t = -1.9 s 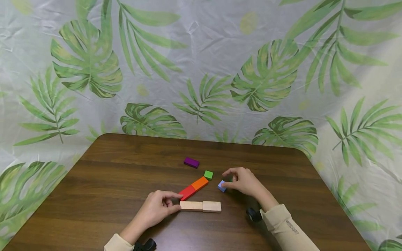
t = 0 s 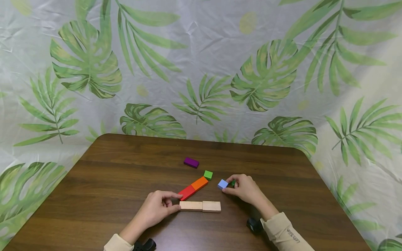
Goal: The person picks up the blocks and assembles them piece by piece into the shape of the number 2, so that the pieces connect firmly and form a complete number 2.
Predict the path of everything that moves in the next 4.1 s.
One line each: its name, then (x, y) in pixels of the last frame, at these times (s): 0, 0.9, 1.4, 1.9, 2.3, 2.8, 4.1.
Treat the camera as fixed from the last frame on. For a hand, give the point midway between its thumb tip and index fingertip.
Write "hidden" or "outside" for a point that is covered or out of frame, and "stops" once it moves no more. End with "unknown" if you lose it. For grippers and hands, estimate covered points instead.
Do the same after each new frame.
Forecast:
light blue square block: (223, 184) (220, 166) (217, 165) (214, 165) (213, 166) (213, 166) (207, 167)
right hand: (227, 186) (224, 167) (221, 166) (218, 165) (217, 165) (218, 165) (214, 166)

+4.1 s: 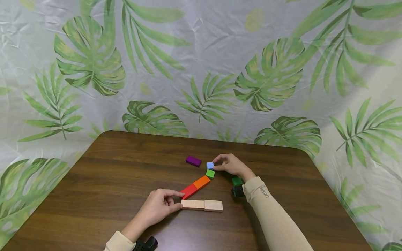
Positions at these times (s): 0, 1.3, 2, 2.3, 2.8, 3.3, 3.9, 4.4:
right hand: (216, 165) (216, 165) (228, 164) (234, 168) (239, 174) (241, 180) stops

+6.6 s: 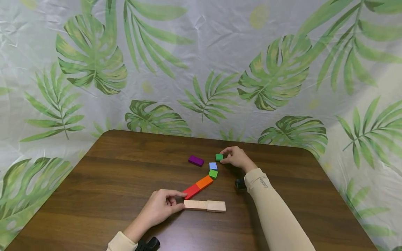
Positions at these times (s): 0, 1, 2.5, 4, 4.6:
dark green square block: (219, 157) (214, 157) (209, 159) stops
right hand: (223, 157) (219, 155) (214, 157) (209, 155) (201, 161)

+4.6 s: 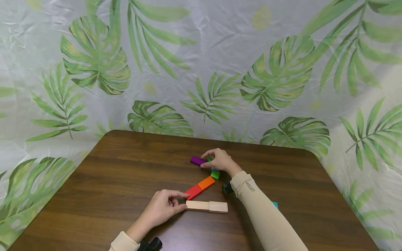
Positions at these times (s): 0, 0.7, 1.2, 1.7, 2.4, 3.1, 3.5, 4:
right hand: (203, 162) (202, 163) (201, 160) (202, 157) (204, 156) (205, 156) (207, 155) (215, 155)

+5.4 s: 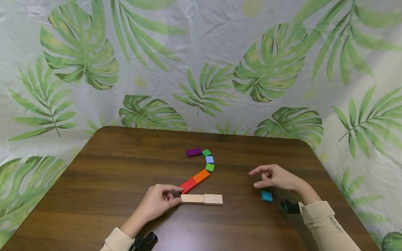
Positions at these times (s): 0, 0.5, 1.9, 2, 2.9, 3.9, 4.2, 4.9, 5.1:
teal square block: (267, 197) (267, 197) (265, 193) (264, 193) (251, 182) (245, 179) (238, 172) (209, 159) (204, 158)
right hand: (254, 179) (264, 189) (265, 193) (264, 192) (251, 181) (248, 179) (241, 172) (212, 159) (207, 158)

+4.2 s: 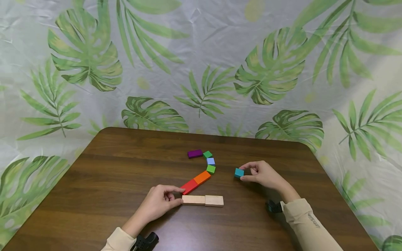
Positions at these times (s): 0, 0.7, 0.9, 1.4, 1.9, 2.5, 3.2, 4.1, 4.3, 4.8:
teal square block: (239, 173) (210, 160) (205, 159) (193, 162) (187, 164) (185, 164) (183, 163) (184, 159) stops
right hand: (242, 174) (214, 161) (208, 160) (196, 162) (190, 164) (188, 165) (188, 163) (188, 159) stops

